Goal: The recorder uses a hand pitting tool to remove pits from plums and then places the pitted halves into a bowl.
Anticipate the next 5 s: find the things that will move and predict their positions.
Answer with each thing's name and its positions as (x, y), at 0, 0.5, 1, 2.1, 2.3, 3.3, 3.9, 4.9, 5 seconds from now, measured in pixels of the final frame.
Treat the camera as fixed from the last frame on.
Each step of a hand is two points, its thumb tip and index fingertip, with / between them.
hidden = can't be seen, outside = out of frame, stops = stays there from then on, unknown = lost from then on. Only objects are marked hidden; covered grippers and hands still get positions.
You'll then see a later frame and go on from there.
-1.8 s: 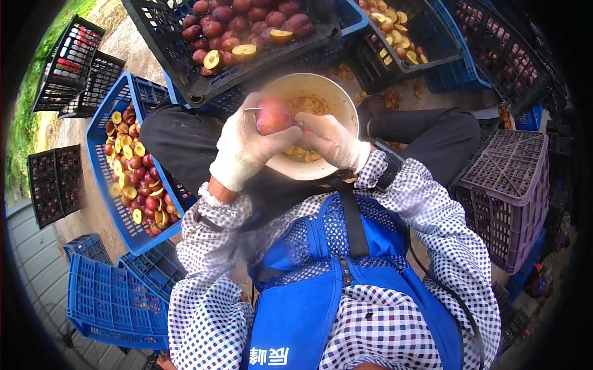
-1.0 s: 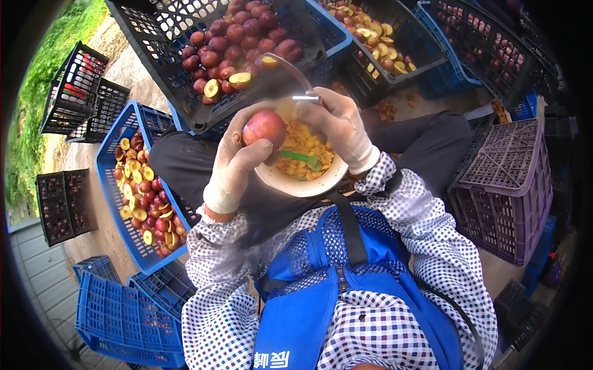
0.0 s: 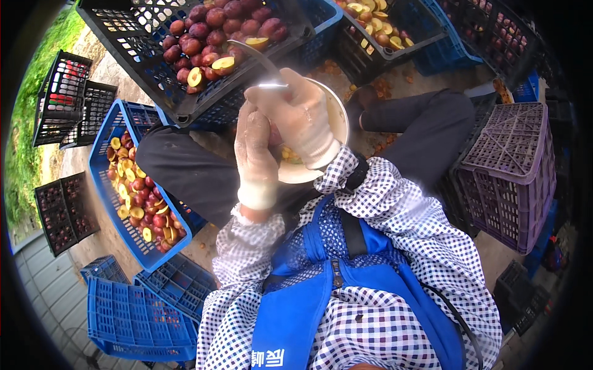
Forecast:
curved knife with red handle: (274, 84) (269, 86) (280, 86) (399, 79) (372, 98) (284, 121) (273, 129) (284, 133) (281, 132)
red plum: (274, 132) (270, 131) (280, 129) (213, 72) stops
purple-red plum: hidden hidden hidden hidden hidden (245, 114) (255, 133) (264, 130) (262, 127)
left hand: (251, 113)/(267, 93) (240, 104)/(259, 93) (257, 112)/(288, 103) (160, 63)/(136, 60) (263, 46)/(252, 29) (220, 118)/(253, 103) (242, 132)/(256, 118) (252, 129)/(268, 110) (249, 129)/(260, 108)
right hand: (250, 98)/(259, 96) (246, 98)/(258, 95) (264, 100)/(273, 99) (397, 67)/(373, 80) (369, 92)/(351, 105) (277, 140)/(294, 138) (266, 143)/(283, 136) (280, 148)/(287, 136) (278, 145)/(283, 130)

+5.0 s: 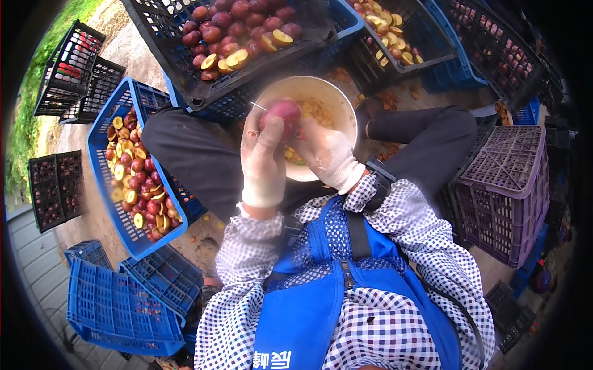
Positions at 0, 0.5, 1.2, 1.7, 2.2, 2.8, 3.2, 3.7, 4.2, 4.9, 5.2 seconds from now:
curved knife with red handle: (296, 127) (296, 133) (306, 106) (300, 104) (343, 73) (352, 92) (337, 102) (343, 101) (343, 75) (309, 143) (309, 145)
purple-red plum: (282, 117) (275, 118) (289, 137) (288, 133) (232, 59) hidden hidden hidden hidden (238, 59) (238, 59)
purple-red plum: hidden hidden hidden hidden hidden hidden hidden hidden (247, 58) (295, 143) (294, 150)
left hand: (270, 116)/(281, 99) (275, 138)/(280, 94) (294, 157)/(294, 108) (278, 124)/(293, 113) (243, 55)/(224, 33) (278, 30)/(266, 23) (291, 48)/(285, 31) (291, 47)/(278, 32) (215, 45)/(257, 40) (279, 122)/(304, 129) (302, 142)/(298, 143)
right hand: (292, 140)/(297, 126) (292, 147)/(292, 140) (294, 144)/(293, 125) (293, 129)/(291, 104) (324, 85)/(322, 80) (341, 102)/(336, 100) (331, 114)/(327, 114) (336, 110)/(330, 114) (341, 89)/(334, 99) (303, 156)/(314, 152) (302, 156)/(306, 157)

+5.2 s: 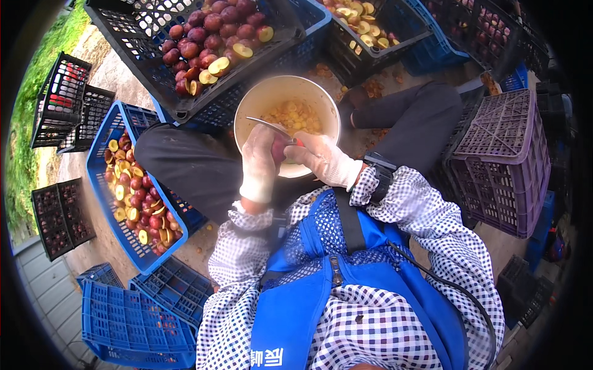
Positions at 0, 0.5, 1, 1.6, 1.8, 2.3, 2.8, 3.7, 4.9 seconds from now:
curved knife with red handle: (293, 141) (311, 140) (286, 137) (275, 136) (273, 129) (275, 126) (272, 128) (273, 73) (293, 74)
purple-red plum: (279, 148) (237, 120) (251, 124) (248, 125) (248, 126) (248, 120) (247, 118) (253, 107) (266, 116)
left hand: (285, 139)/(282, 140) (239, 126)/(238, 98) (221, 129)/(254, 107) (239, 124)/(262, 111) (264, 125)/(251, 112) (264, 120)/(249, 108) (261, 121)/(263, 105) (264, 104)/(240, 79) (251, 112)/(268, 101)
right hand: (286, 152)/(292, 153) (321, 142)/(314, 172) (284, 149)/(301, 143) (266, 149)/(275, 139) (269, 146)/(271, 134) (272, 138)/(269, 128) (264, 141)/(257, 123) (249, 87)/(250, 93) (273, 80)/(277, 81)

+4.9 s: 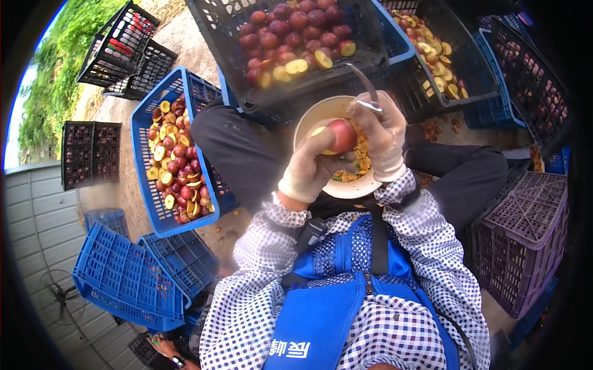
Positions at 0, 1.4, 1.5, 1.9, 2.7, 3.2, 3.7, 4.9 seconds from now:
curved knife with red handle: (372, 105) (407, 112) (398, 106) (382, 135) (395, 143) (354, 150) (338, 150) (340, 157)
red plum: hidden (349, 58) (368, 92) (343, 128) (335, 135) (327, 141) (327, 147) (324, 141)
left hand: (322, 129)/(338, 121) (340, 54)/(354, 44) (359, 80)/(368, 71) (325, 108)/(354, 113) (310, 122)/(338, 109) (315, 133)/(330, 119) (311, 130)/(328, 132) (323, 136)/(338, 124)
right hand: (353, 107)/(354, 106) (395, 110)/(389, 106) (381, 108)/(380, 97) (371, 139)/(374, 124) (396, 150)/(388, 145) (348, 159)/(361, 159) (338, 160)/(346, 156) (329, 165)/(338, 154)

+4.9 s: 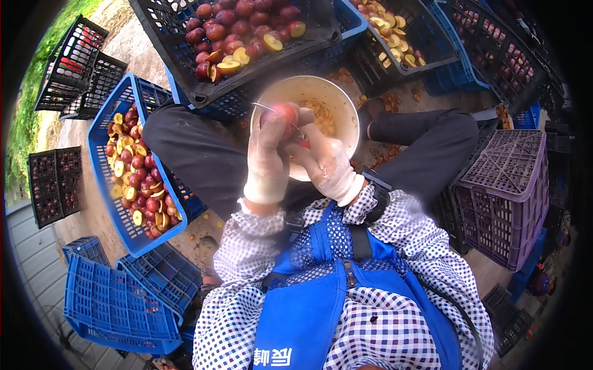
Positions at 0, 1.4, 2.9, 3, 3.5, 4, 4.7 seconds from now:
curved knife with red handle: (299, 136) (319, 131) (302, 93) (308, 101) (312, 91) (406, 78) (356, 98)
red plum: (280, 121) (275, 120) (298, 115) (300, 120) (296, 128) (137, 107) hidden
left hand: (278, 116)/(292, 103) (292, 134)/(275, 104) (275, 108)/(300, 100) (272, 111)/(297, 104) (293, 116)/(302, 105) (136, 72)/(134, 75) (280, 42)/(262, 39)
right hand: (288, 146)/(296, 134) (321, 146)/(318, 138) (295, 106)/(301, 95) (296, 127)/(297, 100) (298, 101)/(295, 99) (391, 77)/(380, 84) (346, 98)/(345, 104)

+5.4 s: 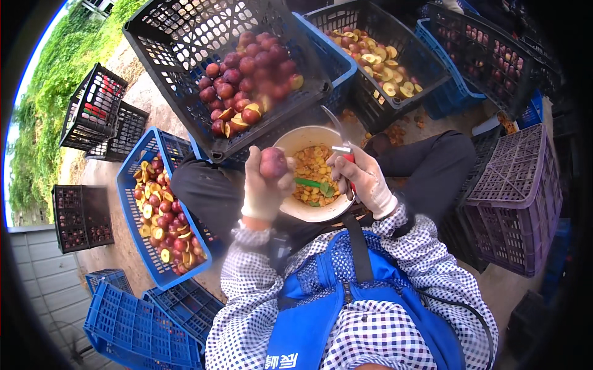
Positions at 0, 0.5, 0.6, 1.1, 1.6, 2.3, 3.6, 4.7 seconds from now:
curved knife with red handle: (344, 149) (303, 186) (305, 189) (303, 175) (306, 190) (306, 189) (303, 185) (376, 150)
dusky purple plum: (272, 164) (287, 184) (290, 186) (287, 176) (274, 178) (284, 179) (282, 171) (267, 170)
left hand: (252, 148)/(283, 150) (252, 169)/(295, 165) (257, 167)/(298, 167) (280, 172)/(295, 167) (247, 183)/(283, 161) (282, 181)/(292, 169) (296, 180)/(290, 154) (277, 176)/(269, 156)
right hand: (338, 158)/(334, 161) (297, 201)/(308, 188) (300, 203)/(310, 192) (301, 183)/(299, 189) (305, 200)/(315, 193) (303, 199)/(316, 193) (293, 195)/(287, 183) (374, 159)/(368, 161)

